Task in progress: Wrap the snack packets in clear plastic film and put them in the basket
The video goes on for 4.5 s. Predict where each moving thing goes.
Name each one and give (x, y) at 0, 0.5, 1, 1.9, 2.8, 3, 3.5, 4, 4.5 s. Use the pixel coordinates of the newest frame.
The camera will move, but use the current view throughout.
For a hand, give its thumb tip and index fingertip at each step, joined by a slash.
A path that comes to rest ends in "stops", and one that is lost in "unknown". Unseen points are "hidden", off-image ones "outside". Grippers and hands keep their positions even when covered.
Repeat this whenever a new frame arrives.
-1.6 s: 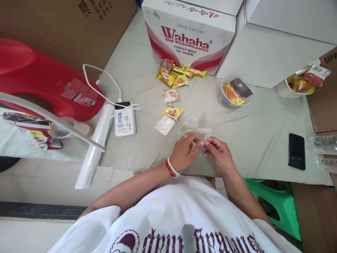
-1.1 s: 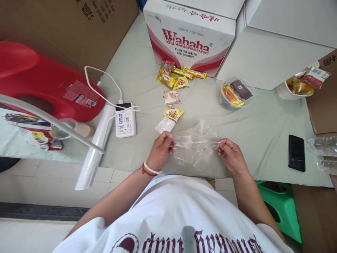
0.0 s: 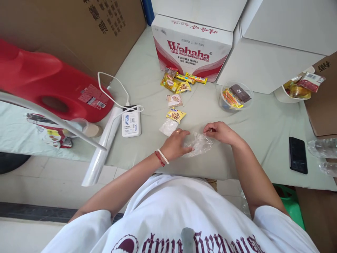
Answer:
clear plastic film sheet: (197, 143) (200, 140) (202, 136) (207, 140) (202, 143) (198, 144) (200, 143) (198, 149) (193, 146)
pale pink snack packet: (175, 100) (175, 100) (175, 100) (175, 100) (175, 100) (172, 101) (180, 86) (215, 130) (198, 145)
small yellow snack packet: (183, 87) (183, 87) (183, 87) (183, 87) (183, 87) (183, 87) (185, 76) (205, 130) (189, 146)
left hand: (193, 149)/(191, 137) (198, 135)/(195, 137) (179, 120)/(176, 124) (188, 137)/(188, 129) (183, 165)/(185, 138) (183, 166)/(185, 139) (183, 166)/(186, 139) (180, 163)/(185, 138) (166, 165)/(183, 154)
right hand: (204, 134)/(205, 136) (209, 128)/(209, 130) (231, 151)/(229, 151) (215, 166)/(208, 164) (188, 104)/(182, 95) (174, 109)/(175, 101) (184, 92)/(178, 83) (211, 138)/(207, 121) (207, 160)/(200, 141)

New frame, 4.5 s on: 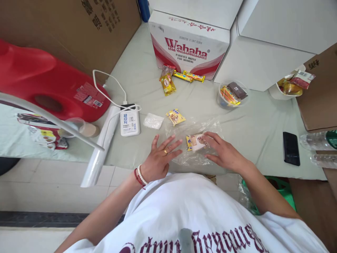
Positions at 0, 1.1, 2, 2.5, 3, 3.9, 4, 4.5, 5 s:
clear plastic film sheet: (194, 143) (193, 133) (202, 133) (205, 141) (195, 142) (190, 149) (192, 149) (191, 147) (204, 141)
pale pink snack packet: (199, 142) (199, 132) (200, 141) (200, 140) (196, 143) (196, 144) (196, 144) (195, 145) (196, 142)
small yellow snack packet: (190, 143) (203, 143) (198, 149) (198, 149) (194, 149) (188, 150) (188, 150) (187, 150) hidden
left hand: (167, 162)/(183, 150) (193, 150)/(201, 144) (197, 135)/(197, 138) (199, 136)/(191, 119) (189, 148)/(191, 150) (185, 171)/(179, 159) (189, 166)/(181, 147) (174, 148)/(173, 151) (196, 146)/(203, 146)
right hand: (207, 156)/(200, 138) (207, 134)/(211, 137) (209, 135)/(210, 137) (195, 128)/(193, 128) (199, 155)/(192, 144) (199, 155)/(190, 147) (198, 155)/(190, 147) (198, 154)/(189, 148) (204, 158)/(197, 152)

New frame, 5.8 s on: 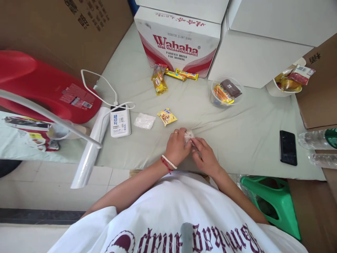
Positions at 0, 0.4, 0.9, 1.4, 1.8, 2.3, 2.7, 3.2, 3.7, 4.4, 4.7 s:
clear plastic film sheet: (189, 137) (226, 111) (227, 85) (214, 95) (215, 90) stops
clear plastic film sheet: (144, 121) (144, 121) (144, 121) (144, 121) (144, 121) (162, 125) (168, 129) (171, 130) (184, 131) (181, 121) (184, 125)
pale pink snack packet: (189, 136) (225, 106) (220, 86) (211, 95) stops
small yellow snack packet: hidden (229, 115) (229, 84) (216, 94) (217, 89) stops
small yellow snack packet: (167, 117) (167, 117) (167, 117) (167, 117) (167, 117) (182, 95) (187, 92) stops
left hand: (189, 141)/(187, 131) (194, 144)/(192, 129) (164, 147)/(163, 146) (163, 146)/(164, 146) (150, 132)/(154, 130) (159, 134)/(161, 127) (166, 132)/(167, 132) (172, 137)/(174, 134) (173, 131)/(172, 136) (177, 118)/(176, 125) (157, 121)/(156, 128)
right hand: (193, 149)/(188, 139) (227, 122)/(226, 113) (230, 79)/(227, 76) (216, 83)/(215, 83) (198, 96)/(195, 94) (181, 107)/(177, 101) (174, 129)/(177, 128) (174, 129)/(178, 130) (193, 130)/(196, 131) (186, 122)/(189, 124) (209, 122)/(212, 125)

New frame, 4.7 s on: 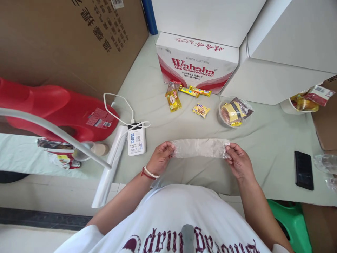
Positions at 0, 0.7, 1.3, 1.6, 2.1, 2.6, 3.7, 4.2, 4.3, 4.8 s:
clear plastic film sheet: (200, 148) (189, 151) (197, 145) (196, 147) (188, 146) (190, 148) (199, 138) (202, 150) (200, 150) (204, 149)
left hand: (176, 146)/(172, 150) (174, 145)/(170, 146) (188, 148)/(186, 150) (180, 142)/(177, 146) (178, 144)/(174, 147) (191, 144)/(184, 144) (192, 147)/(196, 134) (179, 167)/(183, 158) (181, 158)/(178, 156) (179, 157)/(192, 155)
right hand: (225, 147)/(226, 147) (203, 142)/(203, 144) (213, 134)/(215, 138) (215, 134)/(217, 134) (199, 148)/(200, 143) (196, 144)/(196, 144) (216, 143)/(217, 144) (219, 143)/(219, 145) (219, 142)/(218, 144) (226, 149)/(226, 150)

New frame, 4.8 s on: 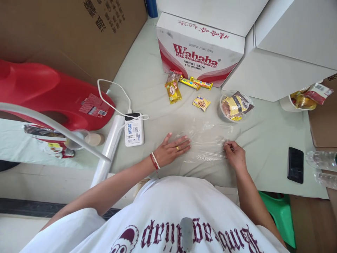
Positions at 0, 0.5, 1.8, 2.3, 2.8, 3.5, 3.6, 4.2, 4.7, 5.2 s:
clear plastic film sheet: (203, 143) (196, 142) (184, 138) (195, 134) (195, 134) (194, 143) (193, 143) (190, 142) stops
small yellow snack packet: (201, 103) (200, 103) (216, 95) (216, 95) hidden hidden hidden (185, 138) (187, 144) (187, 143)
red and brown snack packet: (173, 77) (173, 77) (169, 80) (214, 89) (212, 97) (187, 140) (185, 138) (190, 138) (194, 141) (196, 141)
left hand: (177, 149)/(190, 148) (173, 151)/(180, 140) (176, 150)/(181, 140) (176, 149)/(181, 140) (176, 150)/(181, 140) (176, 159)/(177, 141) (176, 159)/(177, 141) (176, 159)/(177, 141) (172, 159)/(176, 145) (167, 159)/(173, 159)
right hand: (224, 143)/(224, 145) (204, 109)/(205, 103) (171, 80)/(173, 81) (215, 86)/(220, 88) (209, 85)/(219, 90) (191, 139)/(191, 132) (187, 140)/(187, 130) (195, 143)/(189, 130) (198, 150)/(193, 135) (209, 156)/(205, 156)

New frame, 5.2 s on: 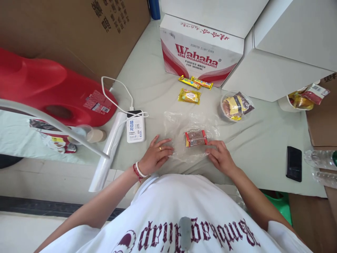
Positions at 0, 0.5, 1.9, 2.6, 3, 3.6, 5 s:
clear plastic film sheet: (191, 138) (192, 132) (191, 135) (194, 141) (198, 142) (180, 139) (197, 146)
small yellow snack packet: (187, 141) (187, 141) (188, 147) (191, 154) (190, 153) (180, 149) hidden
red and brown snack packet: (196, 138) (196, 138) (192, 142) (194, 145) (195, 148) (185, 145) (197, 147)
left hand: (168, 155)/(173, 156) (172, 131)/(170, 139) (177, 137)/(179, 133) (186, 147)/(191, 143) (187, 146)/(190, 146) (169, 132)/(169, 128) (193, 147)/(193, 143)
right hand: (209, 153)/(205, 153) (210, 136)/(206, 133) (191, 133)/(188, 134) (193, 131)/(193, 132) (194, 127)/(194, 127) (190, 153)/(181, 144) (202, 145)/(198, 146)

